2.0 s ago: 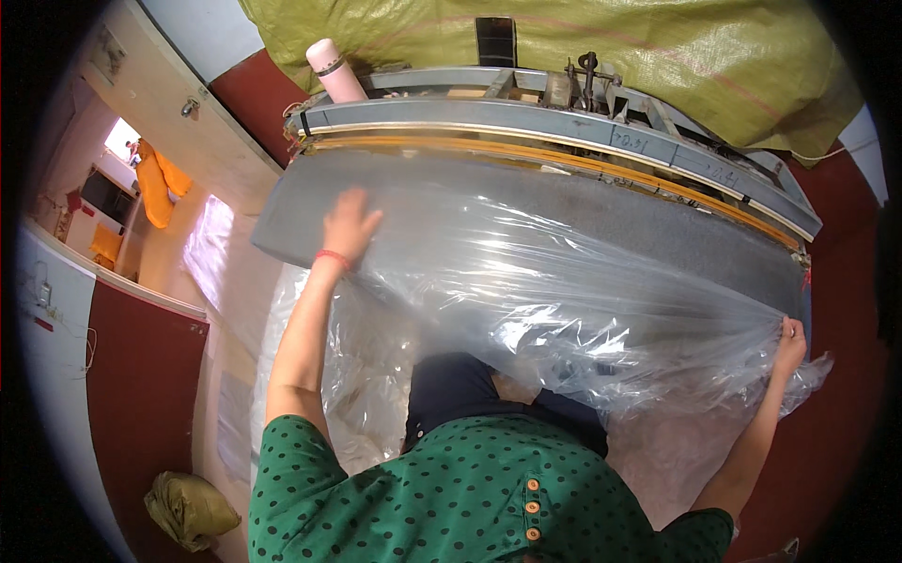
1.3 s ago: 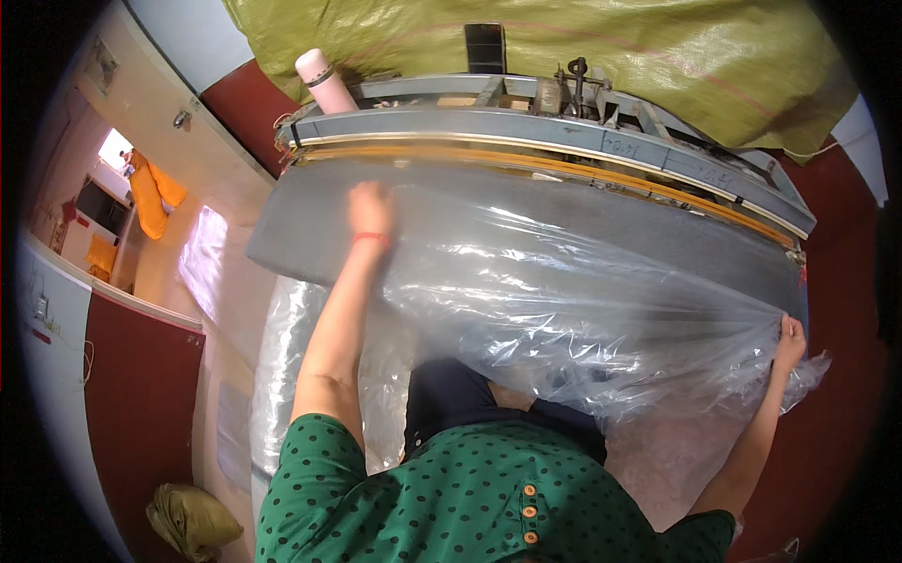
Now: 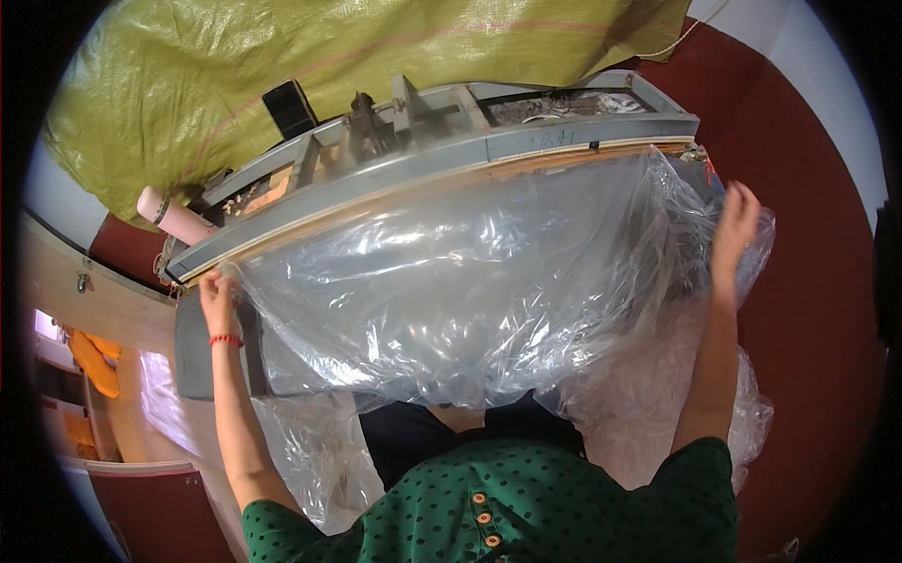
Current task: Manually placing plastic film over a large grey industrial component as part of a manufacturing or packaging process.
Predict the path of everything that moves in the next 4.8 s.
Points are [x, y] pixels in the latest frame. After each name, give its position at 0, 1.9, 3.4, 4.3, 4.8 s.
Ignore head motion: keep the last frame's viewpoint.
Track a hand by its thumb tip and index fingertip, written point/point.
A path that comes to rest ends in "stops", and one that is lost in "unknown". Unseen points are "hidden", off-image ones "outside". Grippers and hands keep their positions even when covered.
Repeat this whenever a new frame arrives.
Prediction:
clear plastic film sheet: [472, 289] [798, 447] hidden hidden hidden
clear plastic film sheet: [331, 457] [331, 457] [331, 457] [288, 476] [307, 461]
left hand: [222, 272]/[222, 275] [399, 413]/[409, 401] [264, 122]/[214, 117] [263, 481]/[262, 481] [390, 475]/[384, 474]
right hand: [736, 195]/[740, 189] [772, 315]/[774, 309] [446, 225]/[444, 221] [452, 201]/[456, 198] [340, 436]/[314, 401]

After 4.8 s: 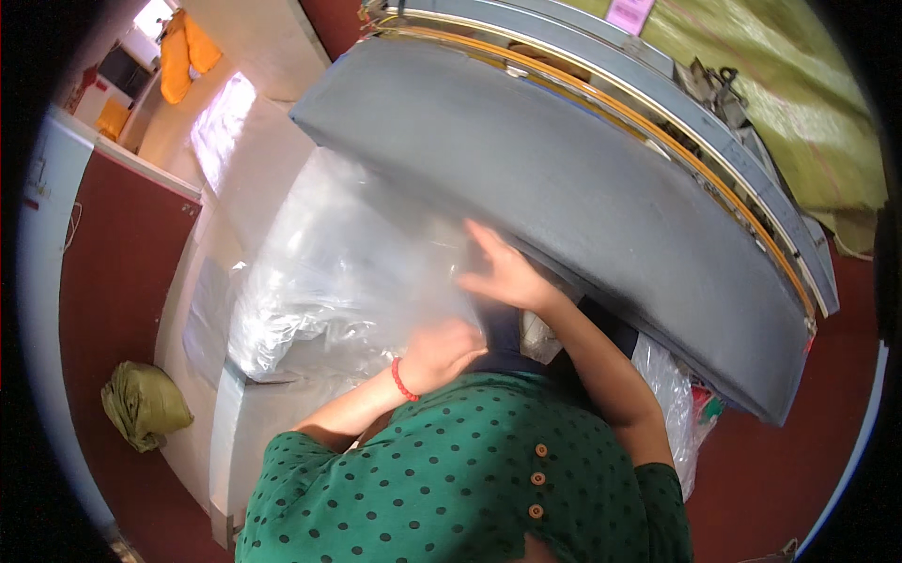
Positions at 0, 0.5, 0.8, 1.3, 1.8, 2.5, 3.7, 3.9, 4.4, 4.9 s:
clear plastic film sheet: [381, 274] [398, 272] [437, 289] [546, 344] [566, 214] [606, 243] [492, 241] [418, 223] [390, 237] [391, 243]
roll of clear plastic film: [289, 274] [289, 274] [289, 274] [289, 274] [289, 274] [289, 274] [289, 274] [292, 270] [271, 294] [271, 294]
left hand: [481, 351]/[478, 346] [489, 316]/[476, 304] [479, 223]/[489, 218] [421, 277]/[432, 267] outside [402, 65]/[382, 39] [315, 170]/[310, 149] [275, 309]/[258, 298] [234, 409]/[236, 409] [241, 395]/[242, 398]
right hand: [468, 279]/[471, 227] [514, 282]/[516, 282] [536, 367]/[546, 346] [784, 477]/[787, 474] [771, 347]/[769, 354] [770, 323]/[782, 312] [770, 314]/[778, 309] [787, 302]/[797, 297] [783, 262]/[796, 250] [773, 253]/[785, 237]

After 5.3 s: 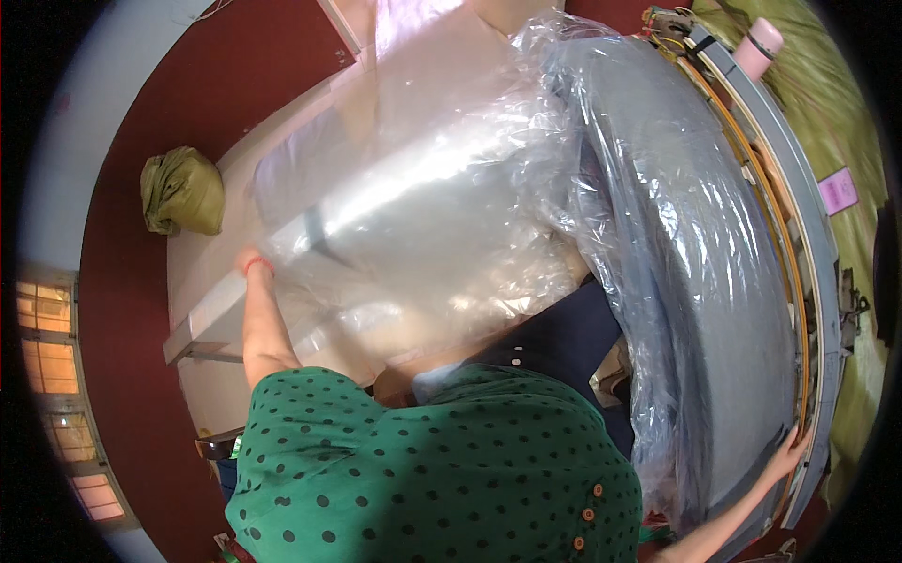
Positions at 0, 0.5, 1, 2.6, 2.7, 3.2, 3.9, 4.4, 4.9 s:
clear plastic film sheet: [528, 218] [674, 282] [745, 418] [725, 457] [725, 456] [722, 438] [722, 432] [723, 418] [691, 302]
left hand: [278, 223]/[280, 224] [753, 207]/[752, 207] [779, 122]/[777, 127] [763, 237]/[758, 240] [763, 238]/[758, 241] [764, 232]/[758, 235] [766, 233]/[759, 237] [769, 241]/[768, 238] [574, 24]/[578, 22]
right hand: [799, 431]/[813, 426] [700, 292]/[731, 230] [736, 555]/[735, 560] [737, 546]/[744, 547] [740, 547]/[741, 548] [745, 528]/[737, 536] [743, 525]/[742, 529] [746, 522]/[744, 527] [745, 533]/[742, 538]

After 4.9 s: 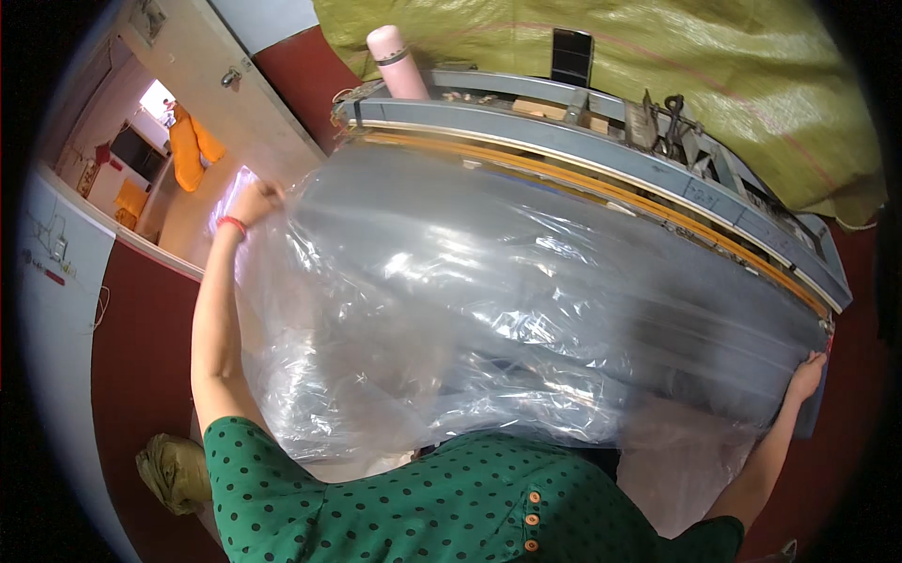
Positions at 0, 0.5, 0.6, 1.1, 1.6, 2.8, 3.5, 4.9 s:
clear plastic film sheet: [493, 317] [519, 303] [520, 303] [551, 333] [612, 310] [569, 325] [526, 367] [651, 393]
left hand: [278, 205]/[279, 200] [403, 211]/[402, 186] [405, 202]/[403, 183] [449, 186]/[442, 180] [384, 143]/[385, 148] [437, 193]/[432, 205] [338, 296]/[337, 292] [742, 360]/[741, 361]
right hand: [815, 351]/[817, 355] [816, 367]/[816, 372] [819, 369]/[819, 372] [831, 426]/[831, 428] [821, 316]/[820, 318] [851, 379]/[861, 381] [772, 328]/[771, 329] [826, 386]/[823, 388]

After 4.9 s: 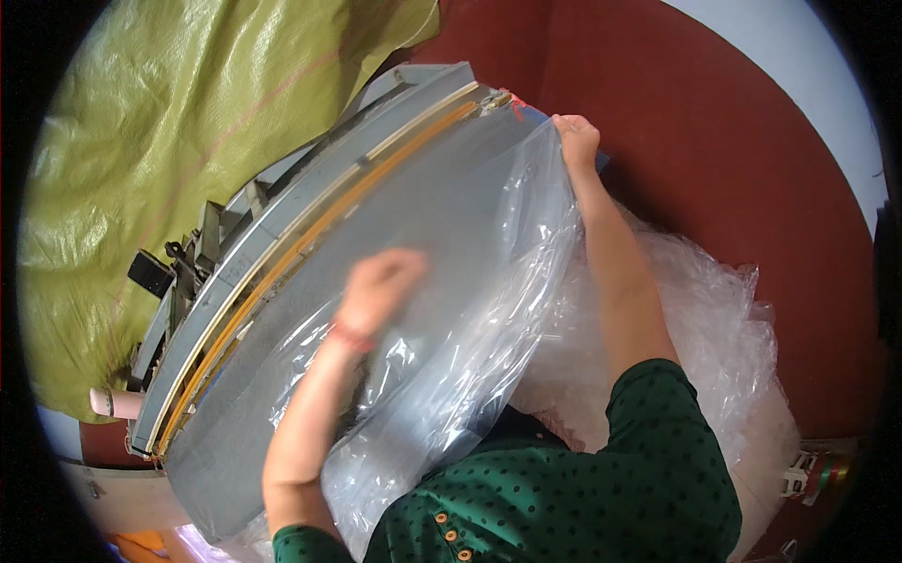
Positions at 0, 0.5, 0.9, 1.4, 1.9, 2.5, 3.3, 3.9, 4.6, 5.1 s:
clear plastic film sheet: [451, 345] [420, 366] [319, 453] [339, 424] [343, 422] [366, 427] [351, 379] [350, 373] [297, 447] [315, 495]
left hand: [417, 269]/[424, 266] [374, 502]/[392, 471] [159, 559]/[150, 553] [233, 523]/[233, 531] [257, 481]/[232, 466] [229, 466]/[223, 460] [178, 439]/[183, 441] [171, 440]/[177, 442] [198, 482]/[195, 481] [265, 548]/[263, 549]
right hand: [557, 117]/[559, 121] [551, 121]/[551, 118] [550, 117]/[555, 116] [563, 115]/[569, 117] [560, 115]/[566, 116] [580, 107]/[581, 108] [485, 107]/[493, 112] [489, 98]/[493, 99] [388, 110]/[389, 87] [307, 322]/[312, 315]

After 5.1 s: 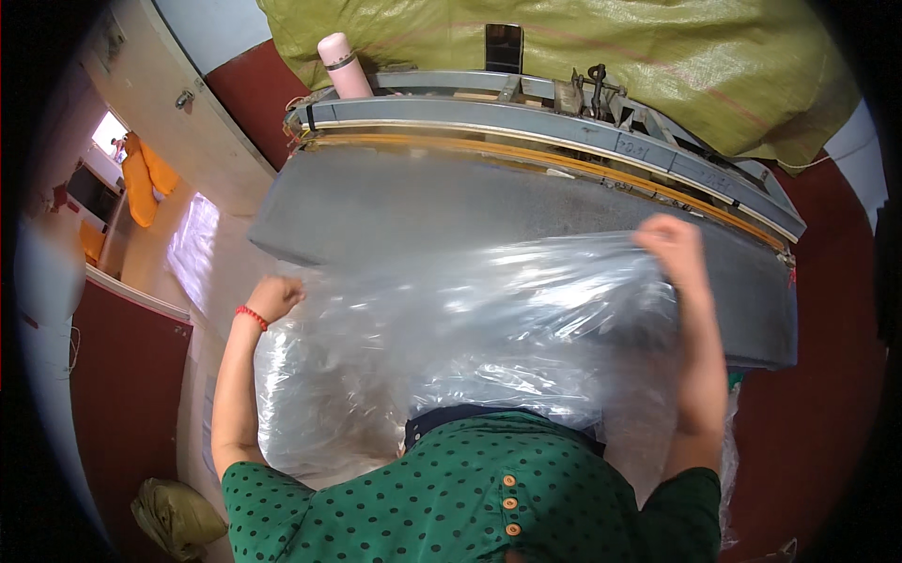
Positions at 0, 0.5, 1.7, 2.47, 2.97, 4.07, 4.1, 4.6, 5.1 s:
clear plastic film sheet: [479, 331] [537, 305] [598, 334] [588, 333] [595, 329] [619, 328] [620, 322] [586, 289] [580, 286]
left hand: [301, 297]/[295, 294] [212, 147]/[200, 138] [627, 389]/[654, 331] [673, 334]/[698, 296] [655, 291]/[664, 244] [632, 223]/[627, 222] [622, 208]/[618, 212] [470, 144]/[470, 151] [442, 150]/[444, 153]
right hand: [639, 237]/[643, 238] [817, 338]/[815, 347] [790, 318]/[792, 327] [792, 314]/[793, 324] [792, 314]/[793, 324] [832, 315]/[829, 318] [831, 307]/[827, 310] [724, 215]/[725, 223] [737, 223]/[739, 224]

